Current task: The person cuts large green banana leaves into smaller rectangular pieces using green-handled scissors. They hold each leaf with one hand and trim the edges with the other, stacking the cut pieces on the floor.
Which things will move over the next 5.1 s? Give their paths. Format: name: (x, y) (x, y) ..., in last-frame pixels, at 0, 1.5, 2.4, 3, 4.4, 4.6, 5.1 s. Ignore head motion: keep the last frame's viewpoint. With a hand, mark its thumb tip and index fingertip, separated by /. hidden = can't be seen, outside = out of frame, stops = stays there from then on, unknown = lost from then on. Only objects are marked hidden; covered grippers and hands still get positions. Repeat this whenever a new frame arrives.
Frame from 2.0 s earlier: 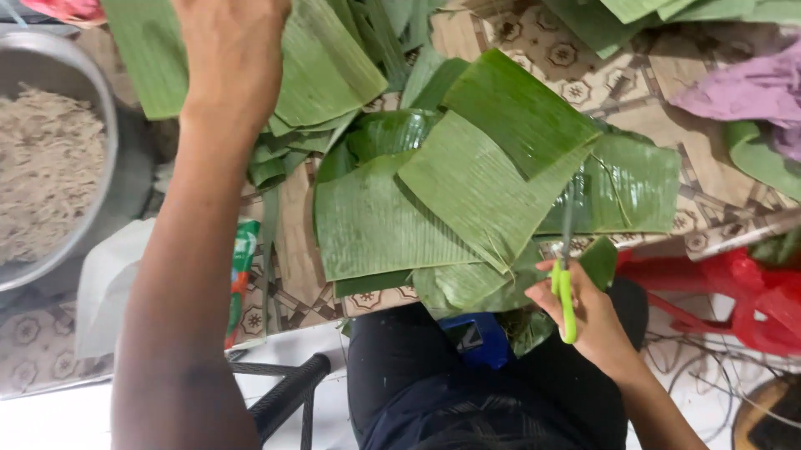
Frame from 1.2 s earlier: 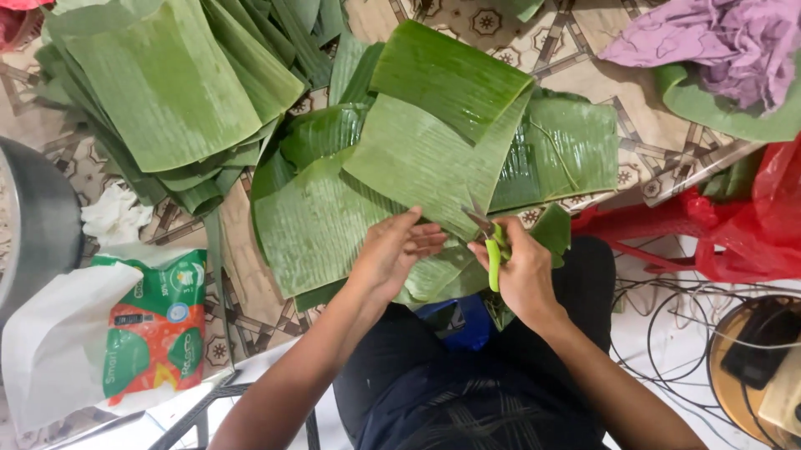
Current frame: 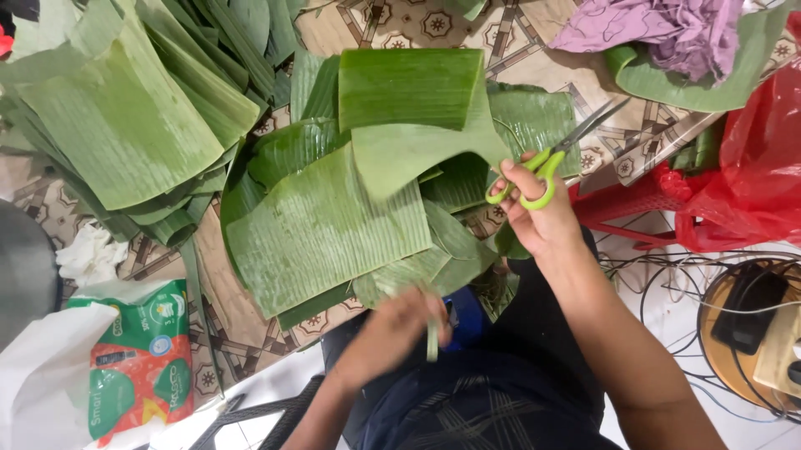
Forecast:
green-handled scissors: (553, 155) (506, 172) (498, 291) (496, 287) (492, 291) (490, 293) (491, 300)
long rectangular banana leaf: (419, 119) (369, 171) (368, 153) (370, 157) (378, 170) (372, 174) (385, 179)
left hand: (431, 306)/(442, 319) (427, 245)/(427, 240) (434, 244)/(426, 232) (435, 249)/(426, 237) (449, 270)/(431, 252) (446, 274)/(429, 256) (452, 284)/(437, 265)
right hand: (504, 162)/(518, 157) (485, 202)/(477, 166) (487, 318)/(480, 310) (481, 312)/(487, 321) (471, 316)/(485, 326) stops

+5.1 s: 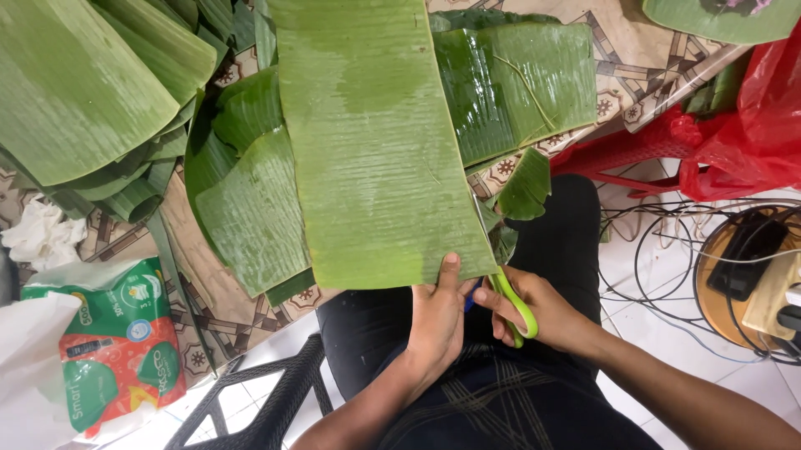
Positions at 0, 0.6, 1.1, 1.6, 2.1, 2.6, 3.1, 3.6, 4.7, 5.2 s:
green-handled scissors: (497, 273) (492, 272) (491, 270) (494, 265) (494, 260) (498, 255) (495, 250) (502, 243) (502, 217) (504, 202)
long rectangular banana leaf: (376, 140) (376, 152) (378, 157) (390, 165) (398, 177) (412, 181) (411, 181) (417, 191) (415, 199) (415, 205)
left hand: (455, 256)/(437, 235) (450, 275)/(448, 256) (450, 283)/(450, 269) (453, 294)/(458, 290) (456, 307)/(445, 304) (458, 315)/(457, 288) (458, 317)/(448, 314) (458, 325)/(446, 324) (450, 340)/(438, 302) (450, 344)/(435, 307)
right hand: (474, 293)/(484, 302) (471, 294)/(473, 304) (469, 291)/(476, 301) (470, 282)/(473, 291) (471, 273)/(459, 276) (476, 261)/(454, 264) (474, 259)/(453, 264) (479, 250)/(463, 258) (479, 225)/(486, 255) (483, 207)/(503, 239)

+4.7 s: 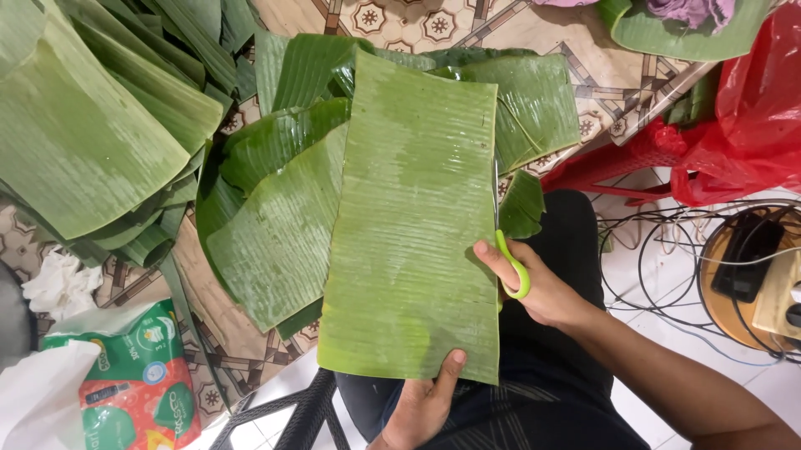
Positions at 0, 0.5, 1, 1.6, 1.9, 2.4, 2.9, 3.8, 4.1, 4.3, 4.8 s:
green-handled scissors: (499, 234) (500, 219) (505, 198) (504, 191) (508, 182) (510, 178) (521, 170) (496, 284) (483, 297) (475, 290) hidden
long rectangular banana leaf: (416, 222) (415, 228) (417, 229) (413, 234) (414, 233) (407, 235) (406, 238) (218, 92) outside outside outside
left hand: (459, 358)/(445, 321) (460, 362)/(443, 326) (455, 367)/(431, 324) (443, 368)/(418, 337) (440, 372)/(407, 333) (429, 372)/(389, 337) (412, 373)/(387, 360) (101, 176)/(66, 158) outside outside outside
right hand: (478, 243)/(487, 271) (480, 226)/(502, 255) (483, 204)/(498, 235) (479, 196)/(488, 225) (481, 190)/(496, 219) (481, 188)/(501, 216) (497, 175)/(484, 183) (487, 319)/(481, 272) (477, 323)/(475, 292) (477, 300)/(472, 282) (488, 277)/(480, 260)

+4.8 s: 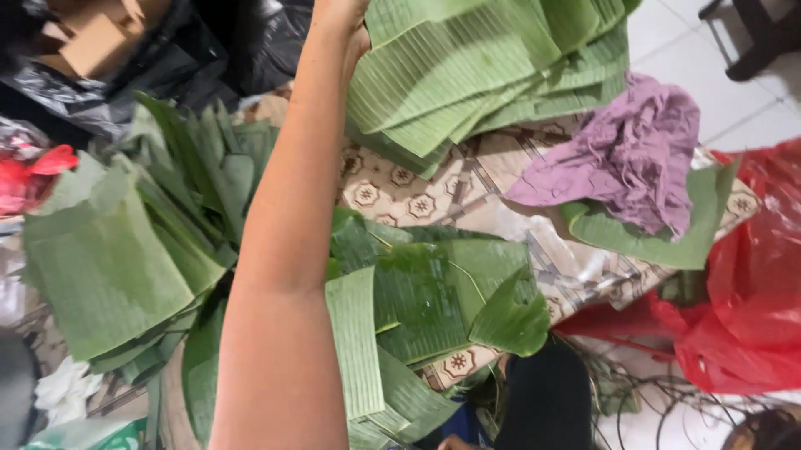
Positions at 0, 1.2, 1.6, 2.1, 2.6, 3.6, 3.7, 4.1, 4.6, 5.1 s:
green-handled scissors: hidden (406, 391) (436, 362) (394, 346) (471, 401) (448, 384) (449, 409) outside outside outside
tapered pale banana leaf: (353, 344) (362, 323) (383, 297) (411, 322) (408, 330) (382, 304) (385, 295) (381, 288) (375, 292) (375, 293)
left hand: (426, 26)/outside outside/(317, 410) outside/(297, 415) (333, 351)/(334, 330) (309, 333)/(326, 316) (369, 417)/(417, 399) (386, 407)/(404, 384) (402, 404)/(409, 383) (402, 411)/(411, 387) (405, 414)/(413, 391)
right hand: (450, 447)/(447, 422) (377, 409)/(400, 386) (387, 398)/(407, 364) (356, 376)/(377, 343) (440, 443)/(476, 383) (416, 416)/(428, 396) (420, 444)/(429, 421) outside outside outside

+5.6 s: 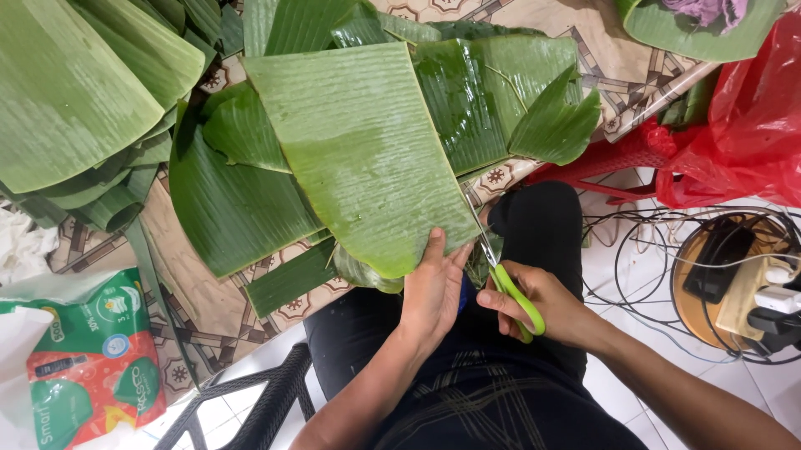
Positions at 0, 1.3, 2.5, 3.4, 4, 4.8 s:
green-handled scissors: (496, 267) (493, 268) (488, 258) (491, 251) (492, 243) (500, 229)
tapered pale banana leaf: (363, 150) (386, 180) (401, 207) (407, 228) (412, 229) (419, 233)
left hand: (439, 241)/(438, 222) (450, 265)/(448, 242) (450, 300)/(438, 277) (457, 311)/(464, 366) (456, 316)/(468, 362) (455, 327)/(461, 369)
right hand: (479, 298)/(488, 302) (470, 288)/(478, 298) (466, 274)/(474, 287) (472, 265)/(454, 266) (470, 257)/(460, 267) (475, 240)/(497, 257)

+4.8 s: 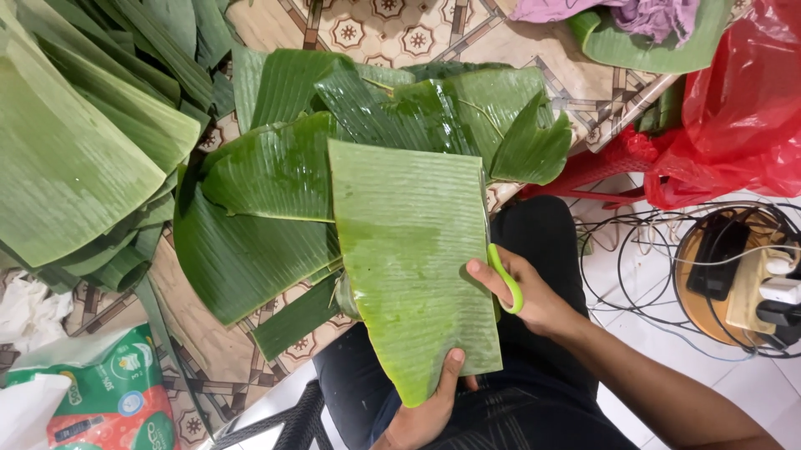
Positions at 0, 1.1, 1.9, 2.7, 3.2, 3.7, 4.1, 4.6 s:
green-handled scissors: (492, 249) (505, 240) (509, 234) (516, 235) (519, 262) (520, 253) (526, 252) (531, 257)
tapered pale banana leaf: (416, 260) (415, 265) (428, 270) (385, 243) (438, 96) outside outside outside
glossy dark rounded banana leaf: (273, 171) (273, 171) (273, 171) (273, 171) (273, 171) (273, 171) (273, 171) (303, 184)
left hand: (460, 349)/(470, 391) (454, 348)/(465, 391) (469, 360)/(476, 403) (413, 333)/(384, 348) (379, 130)/(377, 121) outside outside (367, 239)/(331, 202)
right hand: (469, 262)/(492, 276) (486, 252)/(488, 262) (493, 238)/(513, 263) (489, 258)/(506, 242) (500, 268)/(513, 260) (498, 261)/(509, 257) (507, 264)/(517, 253) (510, 268)/(524, 251)

